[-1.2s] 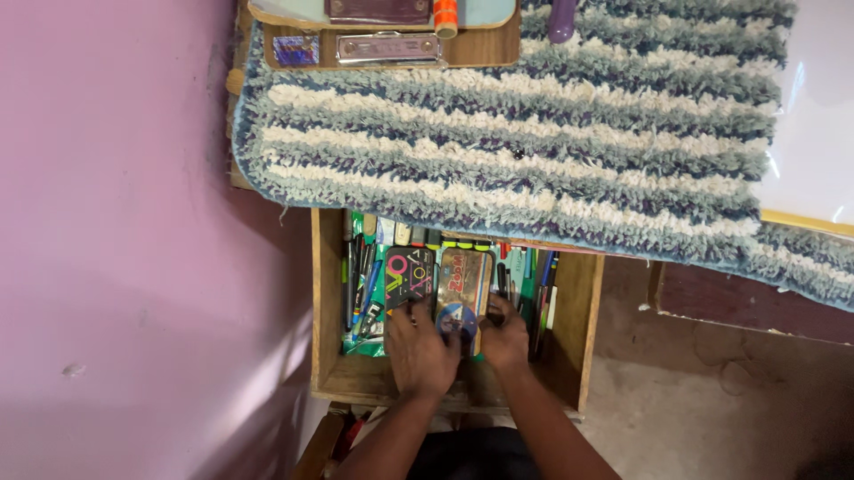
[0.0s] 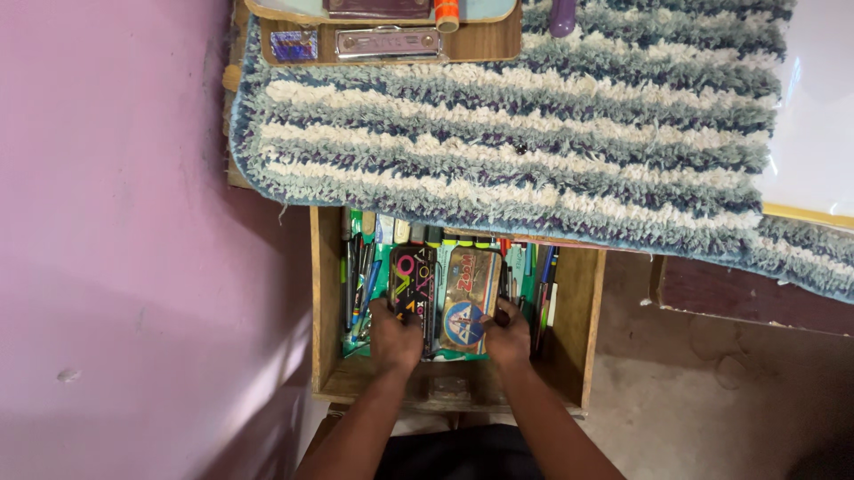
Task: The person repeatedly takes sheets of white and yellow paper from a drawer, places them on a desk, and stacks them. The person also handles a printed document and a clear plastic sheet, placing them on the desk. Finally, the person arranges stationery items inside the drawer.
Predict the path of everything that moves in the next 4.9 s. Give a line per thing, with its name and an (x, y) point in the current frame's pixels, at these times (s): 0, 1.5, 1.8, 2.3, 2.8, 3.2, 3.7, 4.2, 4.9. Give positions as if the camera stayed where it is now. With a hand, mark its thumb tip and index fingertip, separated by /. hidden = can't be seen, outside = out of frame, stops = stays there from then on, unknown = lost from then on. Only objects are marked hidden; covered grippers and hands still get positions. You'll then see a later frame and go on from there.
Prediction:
black patterned geometry box: (411, 299) (452, 294) (446, 293) (446, 293) (441, 295) (449, 294) (451, 292) (451, 296) (436, 313)
brown Zoom geometry tin: (468, 300) (500, 296) (500, 293) (492, 292) (491, 295) (496, 296) (501, 295) (501, 298) (488, 315)
left hand: (416, 315)/(389, 301) (426, 322)/(420, 287) (401, 310)/(401, 290) (382, 311)/(386, 278) (440, 328)/(421, 285) (454, 343)/(432, 286) (459, 346)/(426, 281) (449, 350)/(423, 285) (421, 410)/(436, 373)
right hand: (483, 316)/(498, 300) (492, 317)/(528, 295) (465, 318)/(536, 293) (454, 321)/(532, 293) (461, 333)/(524, 302) (477, 335)/(531, 305) (483, 337)/(518, 294) (482, 346)/(520, 299) (478, 426)/(472, 373)

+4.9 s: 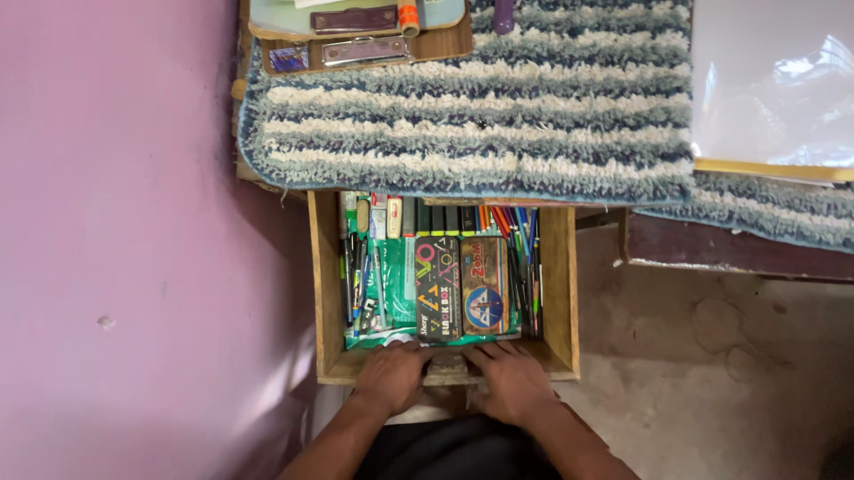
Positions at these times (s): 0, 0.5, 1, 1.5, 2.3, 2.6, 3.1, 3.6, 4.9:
wooden drawer: (444, 289) (442, 287) (439, 294) (440, 298) (441, 318) stops
left hand: (423, 382)/(435, 350) (412, 377)/(426, 356) (399, 381)/(416, 360) (401, 388)/(410, 370) (399, 406)/(412, 385) (417, 419)/(416, 372) (429, 411)/(430, 368) (439, 406)/(435, 361) (534, 285)/(525, 272)
right hand: (476, 395)/(467, 348) (475, 383)/(467, 350) (464, 389)/(462, 363) (462, 394)/(470, 373) (467, 415)/(462, 384) (451, 420)/(460, 378) (451, 413)/(456, 374) (447, 408)/(454, 348) (594, 287)/(594, 272)

